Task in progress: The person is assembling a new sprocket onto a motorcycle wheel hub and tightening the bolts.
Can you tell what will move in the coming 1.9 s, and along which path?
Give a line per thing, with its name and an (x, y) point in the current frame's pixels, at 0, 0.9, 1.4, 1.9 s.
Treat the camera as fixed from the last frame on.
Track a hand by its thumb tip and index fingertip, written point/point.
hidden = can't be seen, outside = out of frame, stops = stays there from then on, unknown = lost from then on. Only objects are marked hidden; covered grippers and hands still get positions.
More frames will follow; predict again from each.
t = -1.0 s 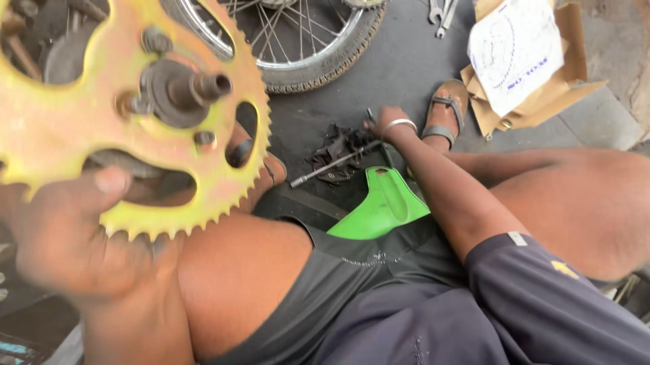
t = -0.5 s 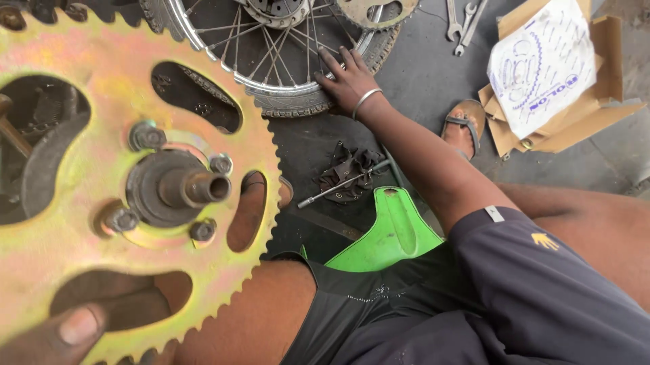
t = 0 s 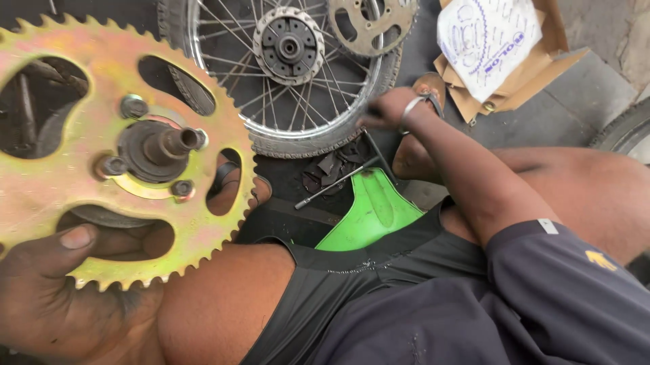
gold sprocket with hub carrier: hidden (215, 141) (260, 137) (302, 99)
spoked motorcycle wheel: (288, 47) (309, 72) stops
worn silver sprocket: (372, 20) (434, 20) hidden hidden
right hand: (365, 119)/(375, 109) (461, 25)/(450, 33) (376, 33)/(372, 32) (318, 70)/(319, 76)

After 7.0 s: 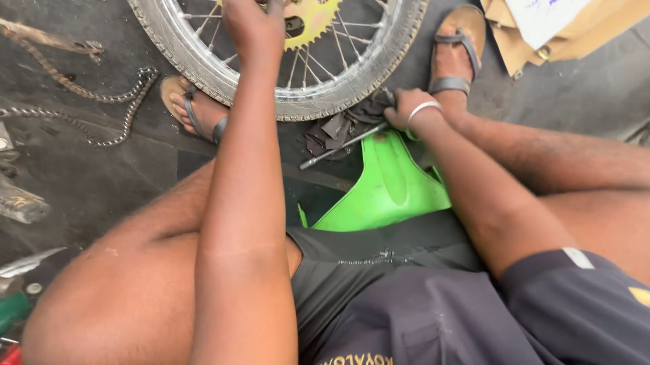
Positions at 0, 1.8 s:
T-handle socket wrench: (350, 143) (405, 42)
right hand: (387, 113)/(397, 99) (401, 45)/(403, 57)

